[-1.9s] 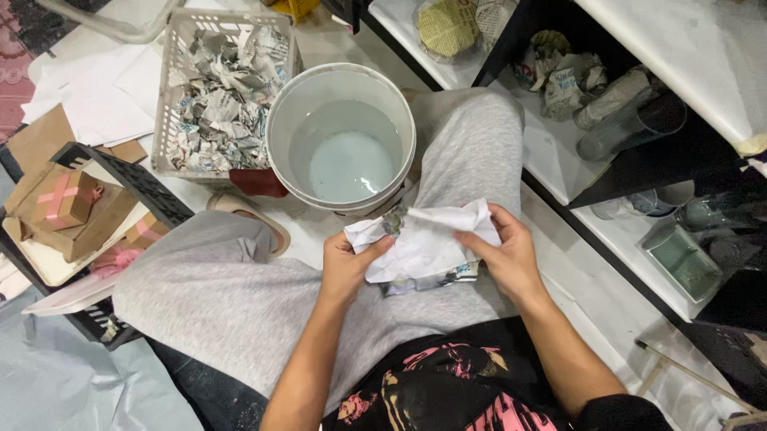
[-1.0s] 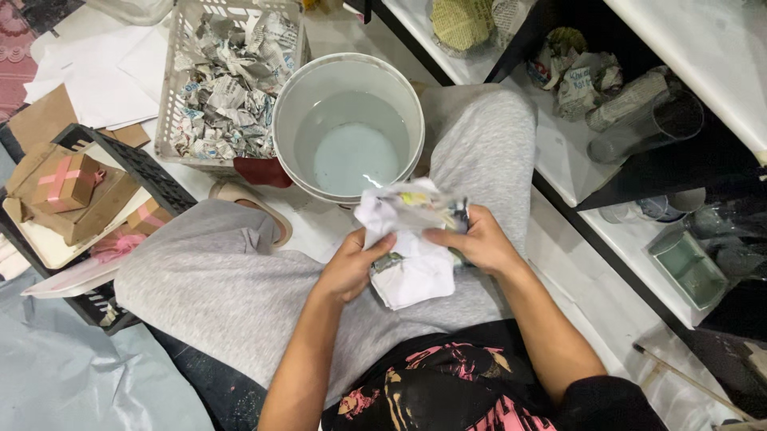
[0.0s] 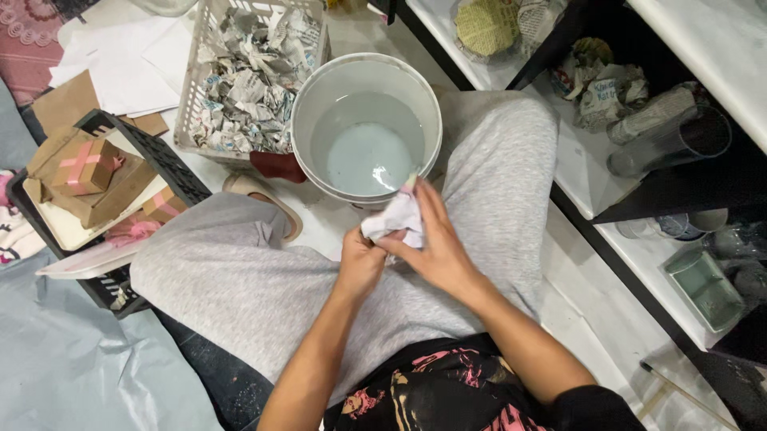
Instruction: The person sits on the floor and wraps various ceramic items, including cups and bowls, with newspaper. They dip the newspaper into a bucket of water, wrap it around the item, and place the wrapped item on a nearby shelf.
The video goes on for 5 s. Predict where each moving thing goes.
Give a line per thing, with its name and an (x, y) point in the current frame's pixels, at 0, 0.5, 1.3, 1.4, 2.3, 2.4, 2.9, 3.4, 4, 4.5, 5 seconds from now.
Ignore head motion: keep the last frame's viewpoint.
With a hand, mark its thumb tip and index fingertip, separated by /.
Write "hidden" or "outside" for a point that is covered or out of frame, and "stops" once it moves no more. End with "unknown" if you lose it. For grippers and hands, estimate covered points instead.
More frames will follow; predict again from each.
white crumpled paper sheet: (395, 220) (377, 222) (212, 70) (218, 77) (247, 111) (245, 112) (254, 126) (247, 115) (255, 129) stops
newspaper sheet with red and blue print: (612, 95) (612, 95) (612, 95) (612, 95) (612, 95) (612, 95) (612, 95) (612, 95) (612, 95) (610, 119) (582, 177)
left hand: (396, 233)/(397, 216) (370, 234)/(342, 198) (219, 80)/(200, 74) unknown
right hand: (392, 242)/(416, 183) (389, 226)/(364, 196) (297, 80)/(294, 79) (300, 96)/(295, 90) (321, 158)/(302, 145) (325, 157)/(304, 143) (333, 160)/(312, 136) (336, 145)/(325, 132) (522, 88)/(529, 83) (581, 134)/(601, 129) (576, 208)/(579, 202)

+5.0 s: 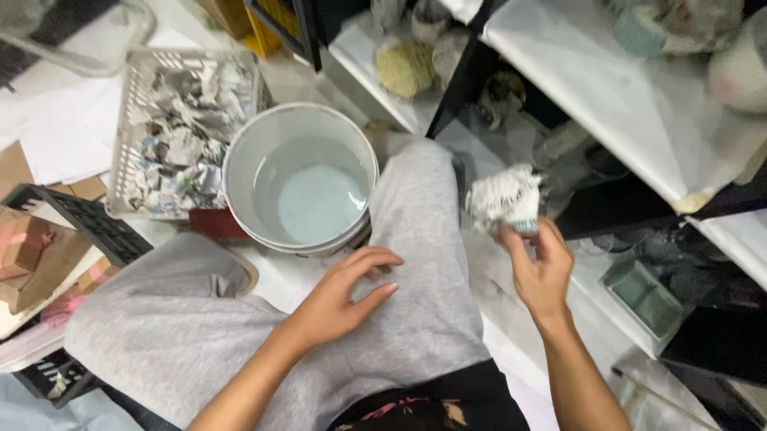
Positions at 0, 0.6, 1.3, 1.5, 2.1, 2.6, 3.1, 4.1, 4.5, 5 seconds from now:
newspaper sheet with red and blue print: (505, 200) (310, 280) (304, 276) (300, 275) (324, 301) (311, 287) (297, 277) (346, 280) (326, 291) (297, 277)
left hand: (395, 288)/(403, 260) (337, 310)/(306, 247) (337, 298)/(300, 244) (329, 295)/(291, 247) (335, 314)/(320, 276) (329, 308)/(294, 262) (322, 300)/(276, 250) (319, 347)/(312, 267) (305, 349)/(306, 278) (333, 297)/(281, 268)
right hand: (505, 229)/(509, 223) (327, 317)/(325, 277) (340, 264)/(334, 268) (337, 274)/(334, 267) (348, 297)/(339, 281) (342, 276)/(339, 270) (339, 281)/(338, 261) (387, 224)/(383, 214) (368, 236)/(377, 211) (340, 283)/(337, 266)

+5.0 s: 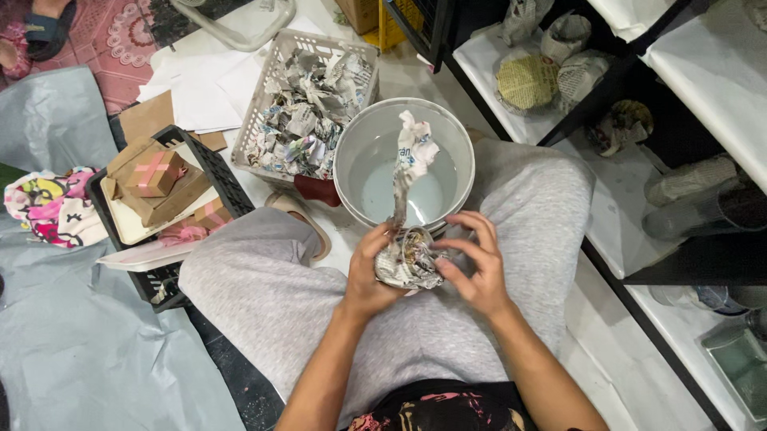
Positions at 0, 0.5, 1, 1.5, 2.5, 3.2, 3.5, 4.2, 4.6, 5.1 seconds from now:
newspaper sheet with red and blue print: (407, 245) (423, 242) (409, 244) (366, 250) (394, 228) (408, 233) (414, 244) (410, 242) (412, 246) (438, 283)
striped ceramic cup: hidden hidden hidden (393, 237) (415, 253) (508, 285) (624, 252) (636, 225) stops
left hand: (423, 278)/(390, 235) (420, 282)/(411, 246) (421, 278)/(388, 234) (403, 255)/(368, 219) (394, 292)/(399, 248) (397, 263)/(398, 239) (404, 266)/(409, 245) (401, 264)/(403, 241) (393, 266)/(397, 239) (393, 283)/(399, 250)
right hand: (438, 265)/(438, 248) (436, 278)/(433, 259) (440, 256)/(439, 249) (405, 333)/(408, 319) (415, 295)/(432, 252) (488, 320)/(518, 307) (589, 265)/(619, 273) (606, 229)/(636, 230) (590, 243)/(623, 237) (501, 250)/(504, 202)

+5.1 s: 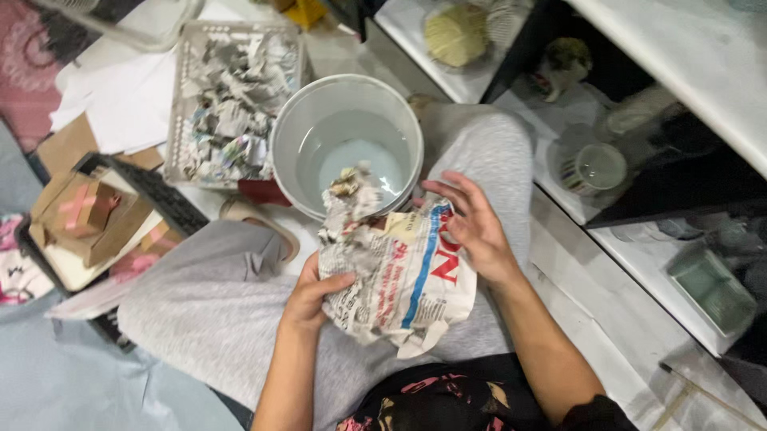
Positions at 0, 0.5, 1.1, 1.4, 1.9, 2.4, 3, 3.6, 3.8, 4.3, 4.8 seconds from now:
newspaper sheet with red and blue print: (393, 269) (391, 252) (393, 270) (397, 255) (407, 233) (385, 224) (375, 211) (357, 222) (351, 224) (351, 236) (362, 230)
left hand: (350, 278)/(352, 241) (343, 261)/(341, 229) (339, 270)/(359, 228) (343, 245)/(330, 186) (345, 227)/(348, 208) (315, 211)/(340, 196) (333, 218)/(314, 184) (334, 217)/(341, 202) (328, 213)/(340, 202) (335, 211)/(339, 203) (348, 216)/(363, 212)
right hand: (443, 225)/(441, 173) (416, 252)/(425, 178) (415, 233)/(383, 177) (401, 243)/(376, 202) (406, 215)/(402, 203) (398, 213)/(388, 207) (402, 206)/(389, 197) (397, 230)/(363, 213) (392, 248)/(356, 222) (409, 258)/(351, 221) (396, 250)/(356, 217)

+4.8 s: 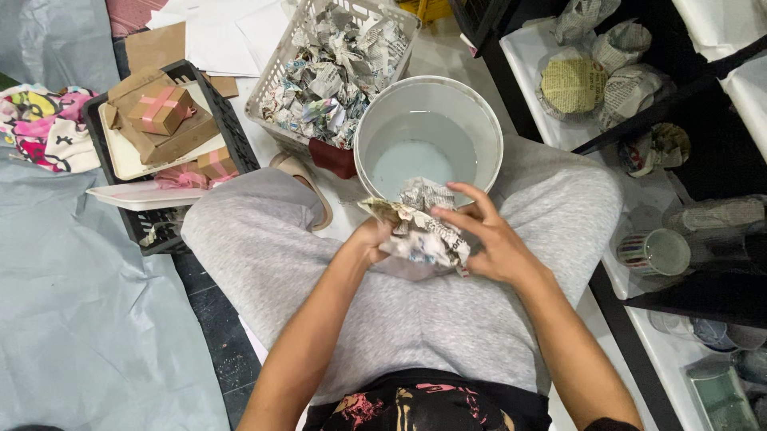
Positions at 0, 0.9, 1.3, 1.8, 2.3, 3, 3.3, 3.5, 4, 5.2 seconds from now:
newspaper sheet with red and blue print: (422, 227) (447, 225) (451, 225) (425, 207) (432, 231) (427, 232) (428, 223) (435, 210) (372, 114) hidden
left hand: (408, 209)/(422, 211) (420, 237)/(436, 219) (424, 232)/(432, 210) (417, 218)/(416, 206) (417, 207)/(433, 215) (415, 212)/(426, 222) (414, 208)/(428, 215) (415, 197)/(413, 195) (371, 115)/(358, 101) (336, 135)/(334, 137)
right hand: (454, 260)/(436, 214) (457, 224)/(470, 196) (450, 224)/(461, 206) (462, 211)/(488, 185) (430, 241)/(435, 210) (425, 275)/(436, 202) (435, 258)/(436, 199) (436, 234)/(447, 188) (409, 134)/(405, 103) (403, 190)/(395, 165)

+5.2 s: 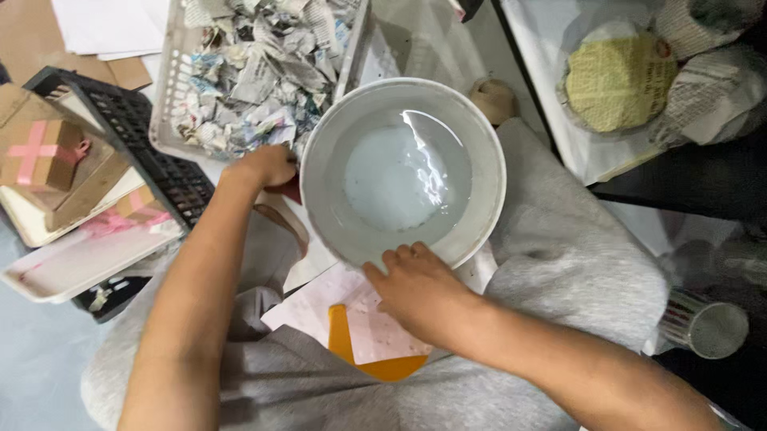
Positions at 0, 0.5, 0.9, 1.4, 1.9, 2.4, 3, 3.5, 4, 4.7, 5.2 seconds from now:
cup wrapped in yellow and green newspaper: (735, 232) (735, 232) (735, 232) (676, 227) (709, 219) (721, 369) (339, 382) (378, 404) (366, 395) (376, 411) (372, 394)
left hand: (293, 165)/(292, 161) (329, 85)/(324, 88) (547, 282)/(558, 248) (618, 430)/(666, 407) outside/(570, 391) outside/(444, 376) (288, 366)/(342, 353) (344, 369)/(368, 349) (315, 352)/(360, 348) (342, 379)/(360, 354) (320, 356)/(348, 336)
right hand: (385, 310)/(370, 267) (398, 278)/(394, 240) (565, 280)/(563, 260) (713, 234)/(706, 230) (748, 217)/(701, 208) (668, 418)/(619, 399) outside/(378, 424) outside/(381, 427) (439, 426)/(427, 430) outside outside

